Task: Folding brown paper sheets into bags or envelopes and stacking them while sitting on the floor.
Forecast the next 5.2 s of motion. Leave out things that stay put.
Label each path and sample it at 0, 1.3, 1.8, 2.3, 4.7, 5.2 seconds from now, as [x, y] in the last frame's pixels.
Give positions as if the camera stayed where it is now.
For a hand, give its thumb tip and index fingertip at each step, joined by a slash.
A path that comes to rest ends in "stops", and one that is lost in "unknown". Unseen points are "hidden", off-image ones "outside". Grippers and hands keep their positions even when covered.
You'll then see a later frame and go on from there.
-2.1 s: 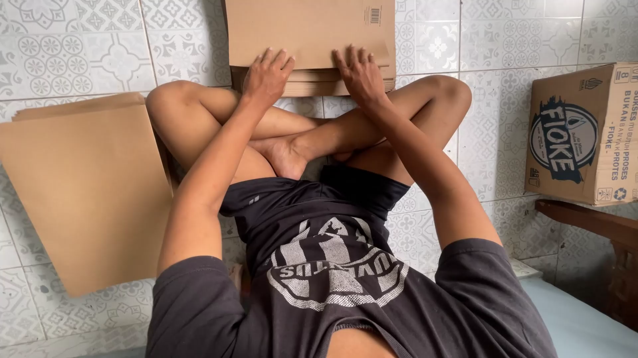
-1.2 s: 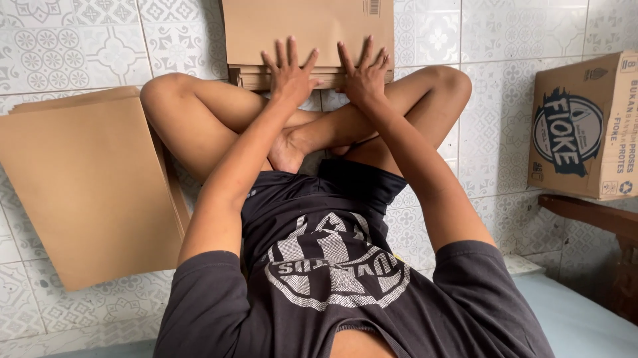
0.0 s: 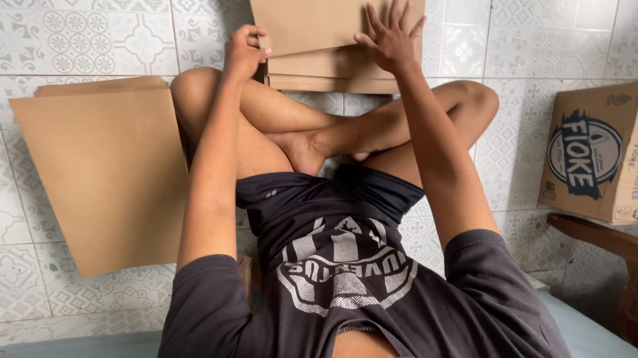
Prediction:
brown paper sheet: [334, 22] [331, 8] outside outside [148, 204] [154, 189]
left hand: [266, 52]/[264, 34] [259, 55]/[258, 39] [264, 49]/[256, 25] [253, 37]/[251, 25] unknown
right hand: [355, 36]/[370, 5] [368, 7]/outside [400, 6]/outside [434, 4]/[435, 5] [192, 230]/[218, 229] [190, 190]/[202, 163]

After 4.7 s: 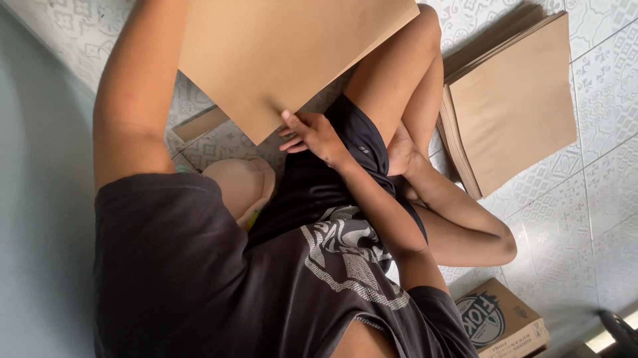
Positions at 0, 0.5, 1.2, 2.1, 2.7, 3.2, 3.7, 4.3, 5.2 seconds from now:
brown paper sheet: [279, 50] [280, 37] outside outside stops
brown paper sheet: [513, 104] [513, 104] [513, 104] [496, 88] [502, 88] [504, 84] [496, 83] [498, 88] [519, 99]
right hand: [286, 115]/[283, 129] [303, 74]/[319, 58] [280, 54]/[291, 15] [501, 130]/[505, 138] [496, 130]/[520, 137] [504, 132]/[518, 125] [493, 125]/[505, 124] [491, 122]/[507, 124] [479, 58]/[472, 53]

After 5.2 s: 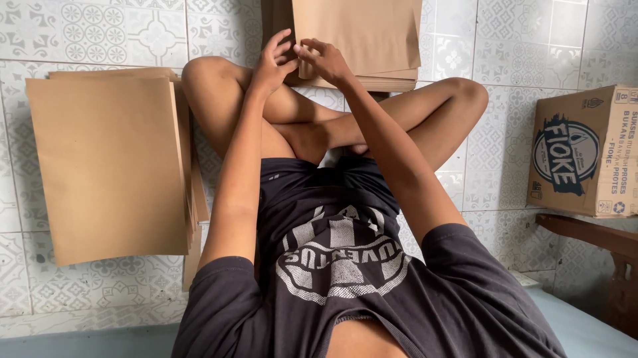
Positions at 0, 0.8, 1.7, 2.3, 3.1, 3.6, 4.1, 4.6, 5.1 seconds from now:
brown paper sheet: [357, 35] [357, 35] [357, 41] [350, 50] [362, 42] [357, 45] [350, 50] [357, 52] [355, 56]
left hand: [297, 64]/[288, 31] [293, 61]/[291, 33] [306, 52]/[294, 65] [296, 52]/[289, 50] [290, 53]/[284, 43] [287, 59]/[280, 38] [289, 64]/[276, 30] [296, 77]/[297, 37] [295, 75]/[295, 45]
right hand: [297, 50]/[304, 44] [297, 53]/[297, 50] [312, 53]/[309, 49] [420, 50]/[423, 46] [443, 49]/[447, 44] [425, 54]/[435, 52] [402, 68]/[446, 26] [418, 81]/[418, 42] [411, 79]/[412, 47]

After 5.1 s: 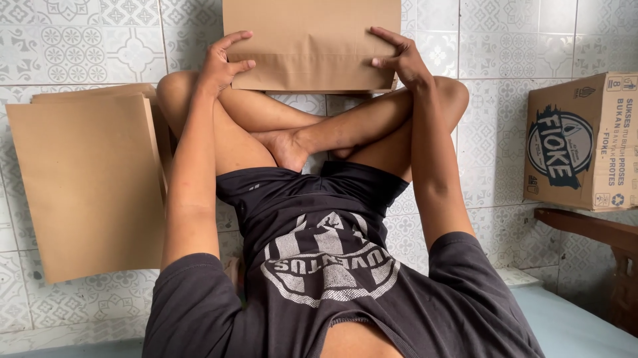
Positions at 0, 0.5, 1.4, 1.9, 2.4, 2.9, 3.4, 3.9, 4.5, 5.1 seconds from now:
brown paper sheet: [312, 44] [312, 41] [317, 40] [312, 46] [309, 40] [315, 34] [318, 23] [315, 23] [314, 41] [314, 44]
left hand: [254, 68]/[250, 36] [252, 59]/[249, 37] [253, 50]/[252, 48] [254, 51]/[251, 48] [245, 44]/[244, 43] [252, 49]/[248, 46] [287, 48]/[296, 36] [291, 51]/[294, 49] [283, 68]/[284, 52] [324, 82]/[321, 56]
right hand: [372, 64]/[371, 31] [370, 55]/[370, 38] [286, 70]/[277, 38] [308, 69]/[309, 54] [333, 59]/[337, 51] [359, 51]/[361, 50] [350, 52]/[353, 41] [339, 52]/[333, 46] [354, 70]/[352, 46] [345, 82]/[332, 55]

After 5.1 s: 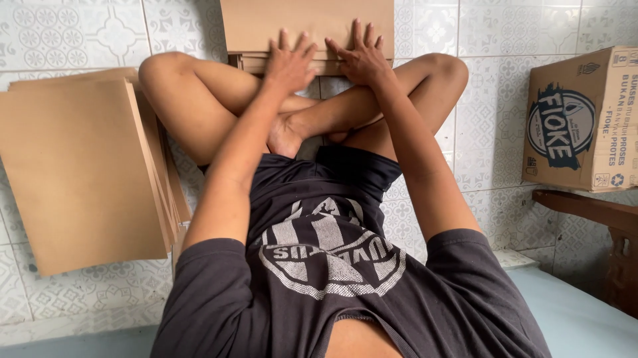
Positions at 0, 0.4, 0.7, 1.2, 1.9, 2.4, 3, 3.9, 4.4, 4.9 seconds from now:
brown paper sheet: [308, 26] [307, 27] [305, 23] [300, 16] [288, 7] [285, 0] outside [300, 49] [301, 44] [302, 10]
left hand: [320, 67]/[316, 39] [296, 60]/[283, 33] [236, 47]/[234, 35] [232, 48]/[234, 36] [210, 33]/[201, 8] [212, 27]/[206, 9] [203, 5]/outside outside [270, 116]/[291, 43] [269, 42]/outside
right hand: [342, 67]/[328, 37] [341, 68]/[342, 27] [327, 72]/[339, 25] [257, 76]/[249, 38] [347, 57]/[383, 21] [356, 12]/[375, 3] [360, 1]/outside outside [340, 105]/[315, 32] [335, 43]/outside

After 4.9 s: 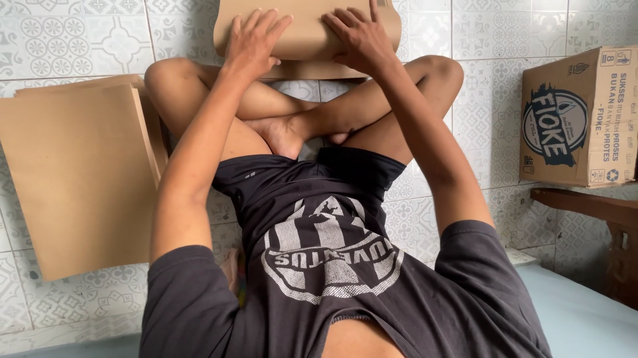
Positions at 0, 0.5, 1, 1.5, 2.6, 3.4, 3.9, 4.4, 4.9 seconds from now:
left hand: [275, 58]/[289, 16] [287, 51]/[282, 27] [283, 43]/[277, 25] [240, 40]/[230, 9] [238, 35]/[238, 32] [262, 41]/[268, 32] [261, 39]/[267, 38] [257, 38]/[260, 41] [253, 38]/[257, 39]
right hand: [339, 58]/[323, 14] [337, 42]/[329, 19] [323, 53]/[330, 20] [345, 37]/[363, 3] [360, 39]/[372, 12] [323, 51]/[321, 11] [311, 48]/[308, 34] [366, 43]/[366, 39] [386, 36]/[384, 42]

